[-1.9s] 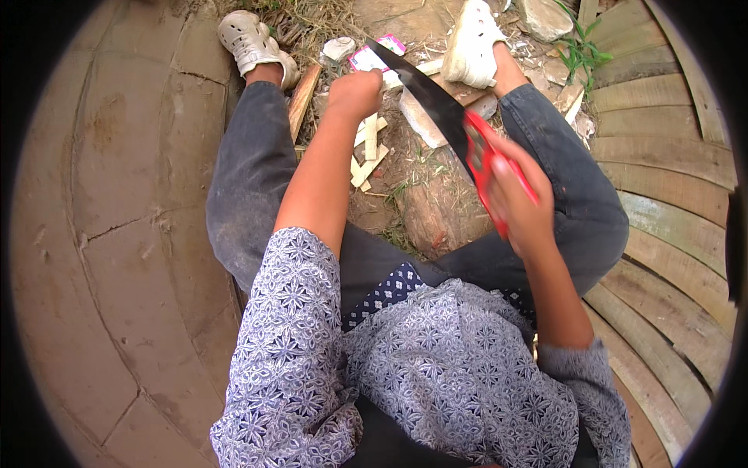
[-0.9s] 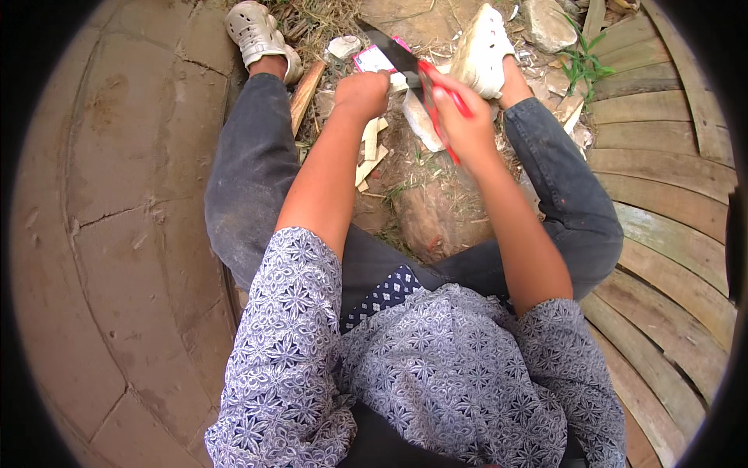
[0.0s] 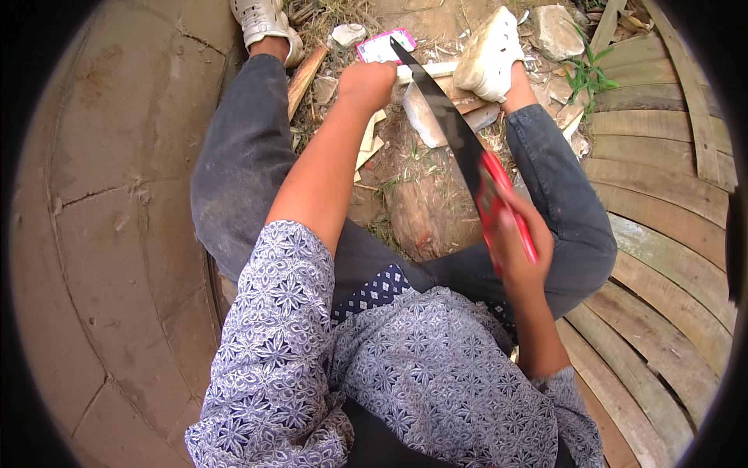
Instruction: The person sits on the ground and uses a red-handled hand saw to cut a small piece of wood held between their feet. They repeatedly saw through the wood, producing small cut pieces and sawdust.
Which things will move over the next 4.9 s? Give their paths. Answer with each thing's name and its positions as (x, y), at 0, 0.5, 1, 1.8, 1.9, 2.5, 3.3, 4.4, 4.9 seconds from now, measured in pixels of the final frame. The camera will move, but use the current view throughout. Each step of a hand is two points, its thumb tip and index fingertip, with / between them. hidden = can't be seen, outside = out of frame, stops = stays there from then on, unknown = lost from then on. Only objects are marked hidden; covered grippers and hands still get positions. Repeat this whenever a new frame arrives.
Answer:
red-handled hand saw: (470, 156) (450, 109) (446, 109) (436, 111) (433, 107) (448, 121) (449, 124) (437, 113) (435, 94)
long pale wood strip: (430, 70) (406, 78) (419, 73) (422, 79) (420, 77) (421, 80) (422, 80) (419, 78) (424, 74)
left hand: (381, 84)/(382, 77) (382, 67)/(354, 64) (394, 97)/(379, 82) (405, 94)/(387, 90) (405, 93)/(386, 90) (401, 98)/(376, 94) (390, 99)/(378, 92) (384, 91)/(377, 83) (395, 90)/(386, 82)
right hand: (496, 192)/(491, 170) (479, 152)/(472, 132) (467, 152)/(462, 132) (457, 146)/(450, 127) (456, 146)/(449, 126) (475, 165)/(467, 146) (469, 173)/(465, 152) (457, 157)/(450, 140) (460, 130)/(453, 115)

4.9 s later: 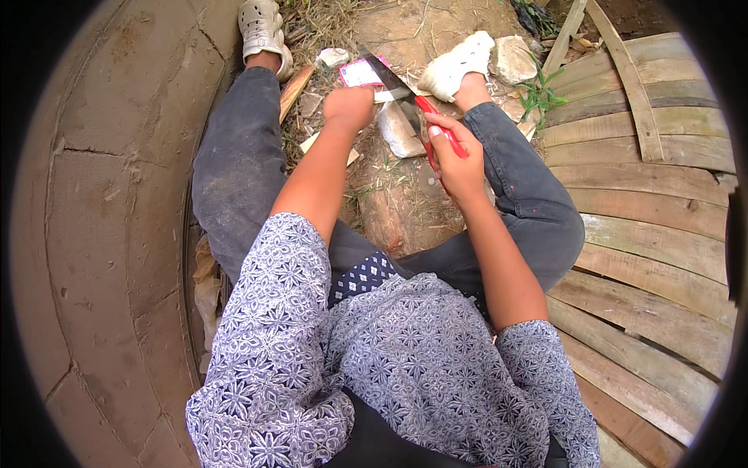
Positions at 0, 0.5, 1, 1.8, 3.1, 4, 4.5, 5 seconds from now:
red-handled hand saw: (411, 104) (406, 104) (407, 107) (445, 171) (408, 112) (409, 117) stops
long pale wood strip: (395, 94) (391, 98) (390, 98) (392, 100) (389, 100) (389, 109) stops
left hand: (370, 107)/(361, 101) (361, 112)/(352, 106) (358, 113)/(353, 108) (357, 113)/(351, 108) (365, 116)/(353, 109) (359, 124)/(351, 119) stops
right hand: (431, 132)/(425, 122) (429, 138)/(422, 127) (428, 137)/(421, 126) (479, 222)/(472, 207) (428, 144)/(421, 132) (433, 148)/(425, 137) (429, 143)/(420, 134) (424, 142)/(416, 134)

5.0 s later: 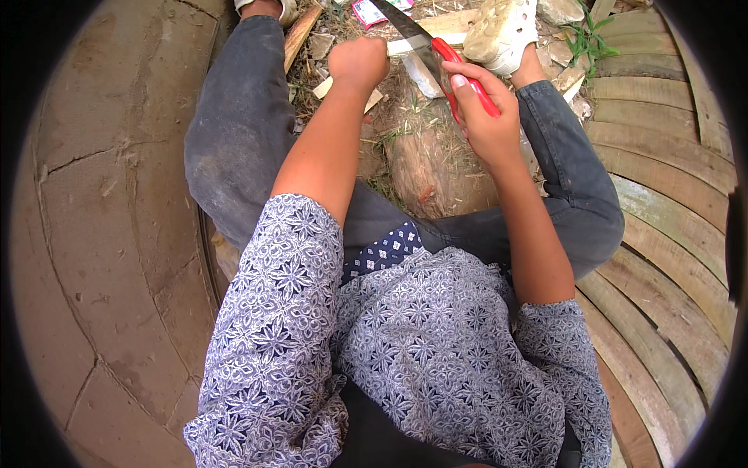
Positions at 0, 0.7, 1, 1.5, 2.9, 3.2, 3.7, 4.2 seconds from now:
red-handled hand saw: (428, 51) (436, 57) (431, 54) (435, 60) (468, 110) (477, 119) (465, 96) (449, 88)
right hand: (455, 82)/(446, 72) (464, 89)/(453, 77) (461, 87)/(450, 75) (468, 90)/(456, 75) (510, 174)/(500, 160) (522, 181)/(512, 165) (508, 142)/(495, 129) (486, 148)/(477, 135)

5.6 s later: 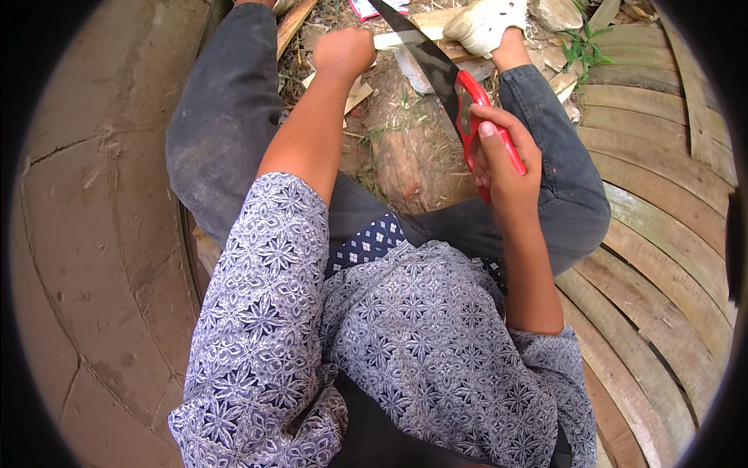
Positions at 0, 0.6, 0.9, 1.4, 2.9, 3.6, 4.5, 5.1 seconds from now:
red-handled hand saw: (445, 80) (450, 87) (462, 77) (432, 61) (425, 57) (465, 131) (435, 82) (434, 83)
right hand: (482, 127)/(471, 114) (493, 142)/(483, 127) (506, 137)/(495, 123) (472, 103)/(461, 92) (461, 94)/(452, 88) (500, 196)/(489, 184) (466, 130)/(458, 123) (457, 143)/(451, 133)

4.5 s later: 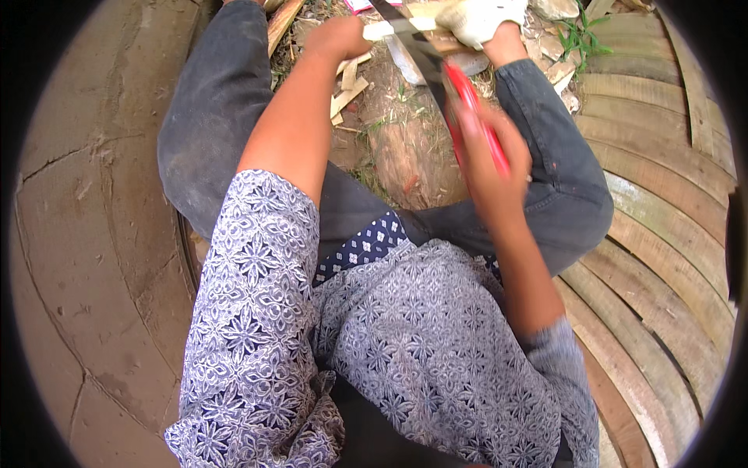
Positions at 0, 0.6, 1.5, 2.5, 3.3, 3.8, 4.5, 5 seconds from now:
red-handled hand saw: (437, 73) (436, 74) (422, 54) (429, 62) (425, 78) (424, 86) (414, 76) (403, 79)
long pale wood strip: (404, 26) (407, 29) (414, 12) stops
left hand: (364, 44)/(353, 35) (367, 47)/(358, 38) (363, 38)/(353, 31) (335, 80)/(321, 63) unknown
right hand: (472, 122)/(462, 115) (461, 136)/(454, 125) (460, 95)/(450, 89) (468, 131)/(458, 122) (443, 131)/(437, 122) (442, 140)/(434, 133) (441, 136)/(433, 129) (432, 132)/(424, 127)

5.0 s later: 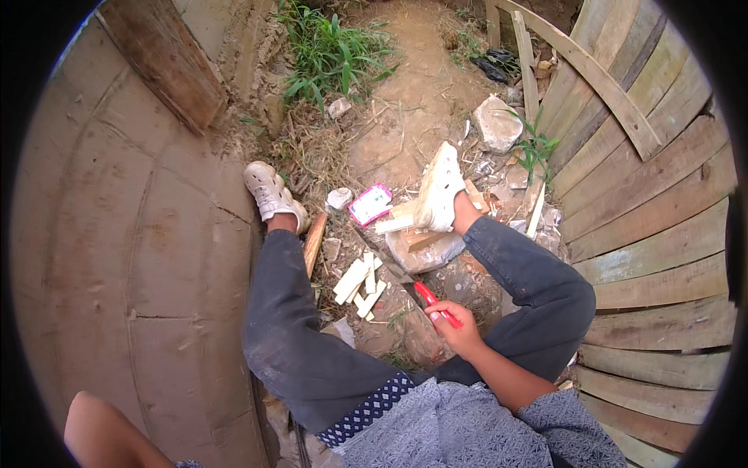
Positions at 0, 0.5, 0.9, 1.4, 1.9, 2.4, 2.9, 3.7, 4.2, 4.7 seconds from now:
red-handled hand saw: (404, 281) (414, 277) (418, 283) (406, 277) (421, 268) (449, 262) (423, 188) (369, 151) (385, 142) (371, 145)
short pale wood piece: (352, 277) (352, 277) (352, 277) (352, 277) (352, 277) (369, 246) (366, 198) (356, 193) (364, 196) (357, 192)
left hand: (314, 164)/(311, 162) (299, 145)/(295, 142) (302, 166)/(298, 166) (297, 165)/(294, 165) (309, 213)/(307, 210) (369, 256)/(363, 245) (360, 195)/(360, 183) (345, 187)/(344, 178) (354, 189)/(351, 176) (346, 183)/(346, 175)
right hand: (433, 314)/(427, 311) (440, 313)/(434, 310) (438, 315)/(432, 310) (440, 322)/(433, 317) (466, 313)/(459, 306) (499, 316)/(489, 308) (440, 242)/(442, 226) (381, 200)/(387, 205) (394, 201)/(395, 194) (378, 201)/(381, 203)

